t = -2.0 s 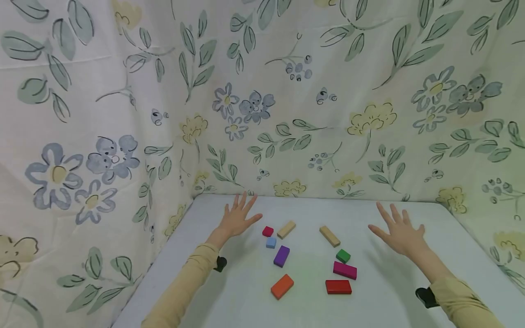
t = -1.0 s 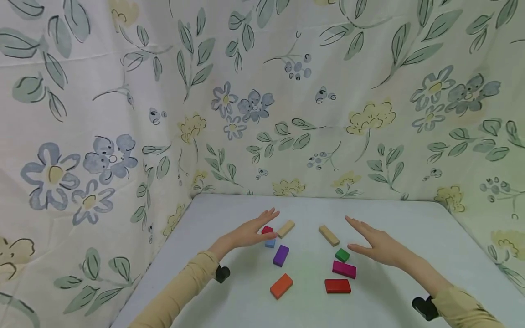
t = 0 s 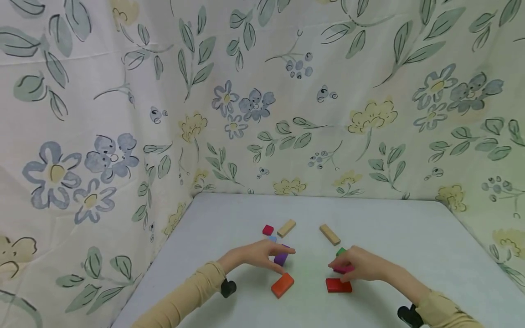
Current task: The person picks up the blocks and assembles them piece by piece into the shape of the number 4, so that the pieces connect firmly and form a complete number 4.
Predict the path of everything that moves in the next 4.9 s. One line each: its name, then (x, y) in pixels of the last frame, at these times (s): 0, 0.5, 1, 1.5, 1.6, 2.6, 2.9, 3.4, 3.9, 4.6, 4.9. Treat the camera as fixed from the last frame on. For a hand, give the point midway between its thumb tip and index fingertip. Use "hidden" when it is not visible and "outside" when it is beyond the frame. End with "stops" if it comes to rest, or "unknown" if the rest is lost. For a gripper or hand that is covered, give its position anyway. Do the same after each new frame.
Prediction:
orange rectangular block: (283, 285) (283, 285) (283, 285) (284, 285) (284, 285) (291, 285) (293, 283) (298, 276) (304, 267) (308, 264) (308, 264)
red rectangular block: (339, 285) (339, 285) (339, 285) (339, 286) (339, 287) (332, 289) (330, 282) (329, 275) (329, 273) (324, 272) (321, 276)
left hand: (290, 264) (289, 283) (285, 286) (285, 286) (285, 286) (291, 285) (293, 284) (298, 278) (305, 269) (309, 265) (310, 266)
right hand: (333, 277) (336, 285) (337, 289) (336, 287) (337, 289) (331, 290) (330, 283) (330, 276) (331, 275) (325, 274) (322, 277)

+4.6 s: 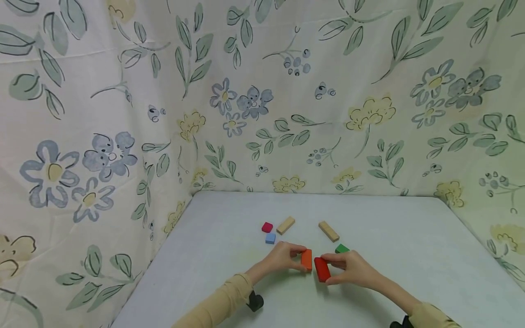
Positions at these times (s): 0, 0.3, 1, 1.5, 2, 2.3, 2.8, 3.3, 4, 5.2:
red rectangular block: (322, 269) (320, 273) (316, 271) (313, 273) (313, 276) (312, 277) (312, 277) (311, 278) (311, 279) (306, 279)
right hand: (324, 271) (321, 273) (317, 272) (313, 274) (313, 277) (312, 278) (310, 279) (310, 281) (313, 283) (309, 283)

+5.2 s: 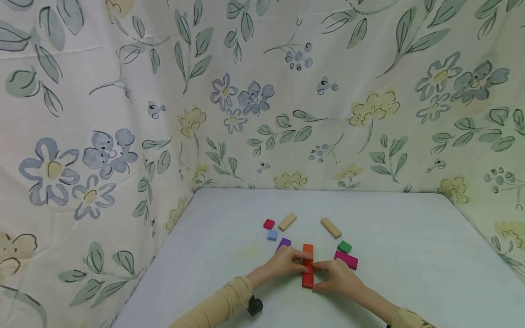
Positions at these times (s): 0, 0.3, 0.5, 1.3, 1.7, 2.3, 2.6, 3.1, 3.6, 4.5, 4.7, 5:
right hand: (311, 280) (310, 280) (310, 280) (313, 275) (316, 263) (327, 246) (337, 238) (349, 237) (353, 241) (349, 249) stops

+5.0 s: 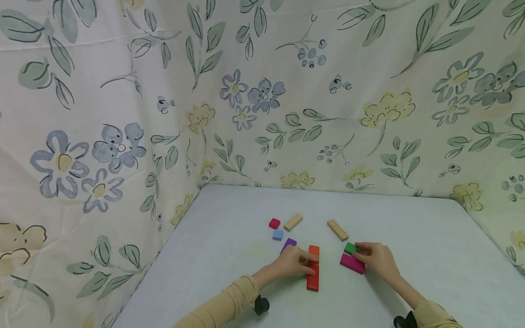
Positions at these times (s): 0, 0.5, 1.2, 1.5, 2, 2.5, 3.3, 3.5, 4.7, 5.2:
small green block: (350, 249) (351, 249) (357, 242) (359, 238) (357, 234) (348, 232) (324, 229) (317, 228) (311, 233) (312, 237)
right hand: (356, 252) (356, 252) (363, 246) (365, 241) (363, 237) (354, 236) (330, 232) (323, 231) (315, 234) (315, 237)

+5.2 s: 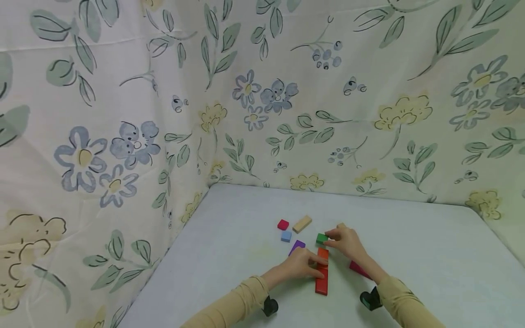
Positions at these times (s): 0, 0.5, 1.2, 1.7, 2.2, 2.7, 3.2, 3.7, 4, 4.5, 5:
right hand: (325, 240) (326, 244) (327, 245) (326, 247) (326, 248) (326, 248) (325, 246) (323, 243) (324, 242) (330, 245) (345, 249)

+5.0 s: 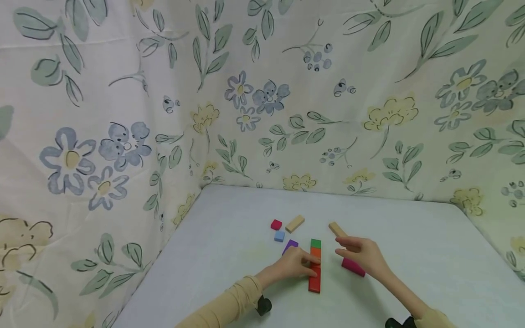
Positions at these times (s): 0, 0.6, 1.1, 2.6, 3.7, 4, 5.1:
right hand: (337, 247) (347, 249) (357, 251) (363, 266) (362, 271) stops

